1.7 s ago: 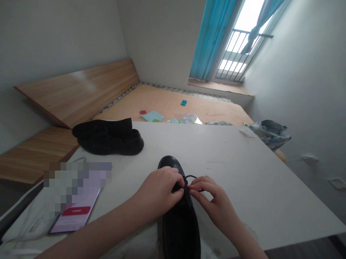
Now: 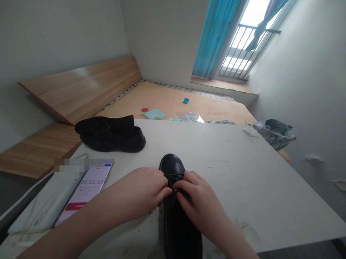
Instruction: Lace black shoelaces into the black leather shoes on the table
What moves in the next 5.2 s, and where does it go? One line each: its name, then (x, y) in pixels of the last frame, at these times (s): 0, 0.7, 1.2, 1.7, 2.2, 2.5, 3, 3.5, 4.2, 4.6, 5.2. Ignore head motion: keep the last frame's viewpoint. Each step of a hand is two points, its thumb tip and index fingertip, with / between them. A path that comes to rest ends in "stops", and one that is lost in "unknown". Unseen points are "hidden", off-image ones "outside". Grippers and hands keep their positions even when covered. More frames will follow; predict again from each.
black leather shoe: (178, 209) (181, 211) (182, 210) (183, 213) (184, 215) (184, 211) (182, 214) (177, 214) stops
black shoelace: (174, 182) (191, 185) (190, 185) (191, 183) (193, 201) (192, 193) (182, 185) (181, 170) (196, 177) (187, 163) (188, 181)
left hand: (169, 186)/(162, 196) (182, 168)/(186, 170) (190, 174)/(200, 169) (198, 188)/(196, 206) (192, 176)/(199, 188) (179, 197)/(192, 172) (181, 210)/(184, 175) (172, 212)/(181, 185) (194, 183)/(179, 195) (187, 169)/(192, 197) (189, 169)/(190, 178)
right hand: (180, 189)/(174, 193) (198, 168)/(195, 178) (185, 174)/(185, 181) (187, 189)/(176, 194) (193, 184)/(184, 198) (206, 192)/(194, 193) (186, 189)/(185, 206) (179, 152)/(182, 163) (204, 143)/(201, 151) (210, 147)/(206, 135) (191, 183)/(195, 194)

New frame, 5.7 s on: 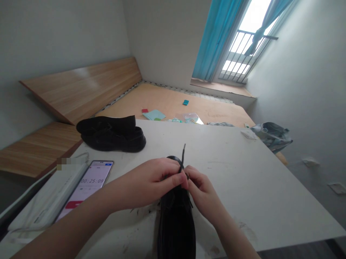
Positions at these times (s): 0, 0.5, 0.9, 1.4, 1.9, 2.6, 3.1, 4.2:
black shoelace: (182, 169) (183, 186) (176, 188) (180, 189) (180, 193) (182, 194) (183, 197) (178, 195)
left hand: (188, 176)/(185, 191) (168, 181)/(158, 201) (157, 169)/(153, 161) (171, 188)/(168, 203) (164, 191)/(158, 207) (181, 198)/(186, 192) (178, 201)/(183, 203) (163, 194)/(155, 204)
right hand: (178, 176)/(182, 187) (220, 164)/(216, 182) (197, 186)/(192, 180) (189, 190)/(195, 197) (198, 195)/(199, 201) (179, 197)/(180, 208) (177, 206)/(188, 207) (204, 199)/(197, 201)

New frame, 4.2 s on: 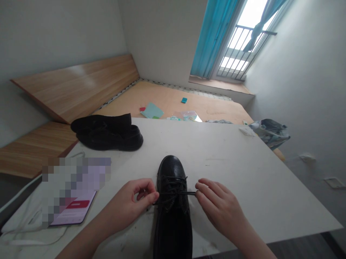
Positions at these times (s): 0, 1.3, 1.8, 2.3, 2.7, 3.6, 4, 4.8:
black leather shoe: (173, 209) (213, 177) (271, 170) (276, 172) (278, 171) stops
black leather shoe: (109, 138) (109, 138) (109, 138) (109, 138) (103, 136) (179, 201) (173, 202) (166, 198)
black shoelace: (176, 192) (282, 155) stops
black shoelace: hidden hidden hidden hidden hidden (176, 172) (175, 172) (233, 144)
right hand: (200, 196)/(194, 198) (228, 200)/(237, 191) (277, 185)/(291, 190) (280, 186)/(294, 190) (281, 188)/(292, 192) (295, 197)/(341, 203) (210, 179)/(205, 164) (224, 139)/(224, 143)

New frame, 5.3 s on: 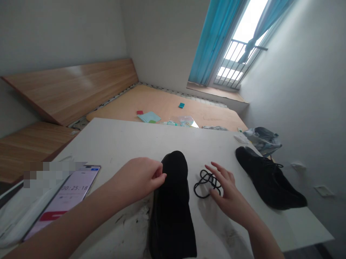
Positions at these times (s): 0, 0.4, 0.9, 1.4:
black leather shoe: (158, 212) (162, 211) (168, 212) (171, 212)
black insole: (177, 205) (193, 198) (187, 197) (203, 203)
left hand: (164, 175)/(154, 184) (161, 177)/(153, 184) (171, 199)/(178, 182) (178, 181)/(175, 186)
right hand: (207, 186)/(204, 168) (198, 162)/(194, 170) (188, 177)/(190, 180) (187, 191)/(186, 180)

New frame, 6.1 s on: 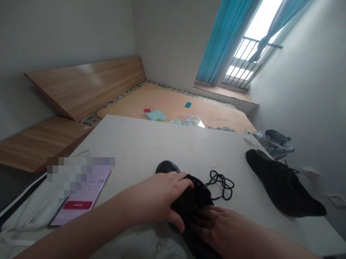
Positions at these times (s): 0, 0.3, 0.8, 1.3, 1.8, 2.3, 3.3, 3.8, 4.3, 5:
black leather shoe: (187, 209) (189, 210) (189, 210) (191, 211) (191, 211) (190, 212) (196, 211) (186, 209) (181, 203) (186, 217)
black insole: (199, 216) (198, 217) (199, 218) (200, 221) (199, 220) (200, 226) hidden hidden hidden hidden
left hand: (185, 232)/(193, 190) (185, 231)/(193, 190) (185, 232)/(192, 190) (183, 230)/(193, 189) (182, 232)/(193, 190) (183, 232)/(193, 190) (212, 258)/(198, 205) (190, 245)/(196, 217) (191, 239)/(192, 215) (202, 185)/(206, 171)
right hand: (201, 242)/(189, 231) (202, 243)/(196, 234) outside/(191, 240) (221, 258)/(213, 253) (205, 248)/(205, 246) (205, 238)/(190, 224) (239, 252)/(210, 215) (213, 258)/(190, 203) (213, 243)/(199, 215) (220, 179)/(212, 179)

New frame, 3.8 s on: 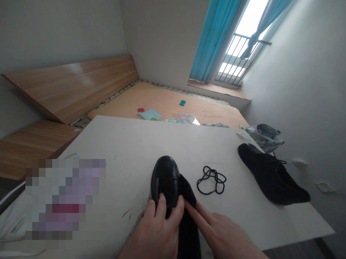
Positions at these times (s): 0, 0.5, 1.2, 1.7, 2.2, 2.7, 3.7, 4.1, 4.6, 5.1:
black leather shoe: (176, 205) (170, 200) (172, 213) (172, 213) (172, 213) (172, 213) (172, 213) (172, 208) stops
black shoelace: (211, 181) (211, 181) (204, 179) (195, 167) (200, 150) (174, 144) (189, 137) (190, 165) (180, 156) (180, 156)
left hand: (180, 240)/(187, 213) (181, 235)/(183, 211) (190, 181)/(194, 166) (183, 169)/(185, 179) (163, 134)/(164, 154) (175, 147)/(178, 157) (122, 120)/(119, 100) (180, 169)/(180, 175) (176, 180)/(179, 176) (176, 179)/(179, 177)
right hand: (204, 251)/(181, 199) (202, 236)/(189, 210) (209, 173)/(203, 174) (217, 167)/(213, 184) (261, 156)/(251, 161) (182, 177)/(174, 168) (280, 161)/(273, 162) (212, 167)/(205, 168) (188, 167)/(190, 171) (184, 177)/(183, 179)

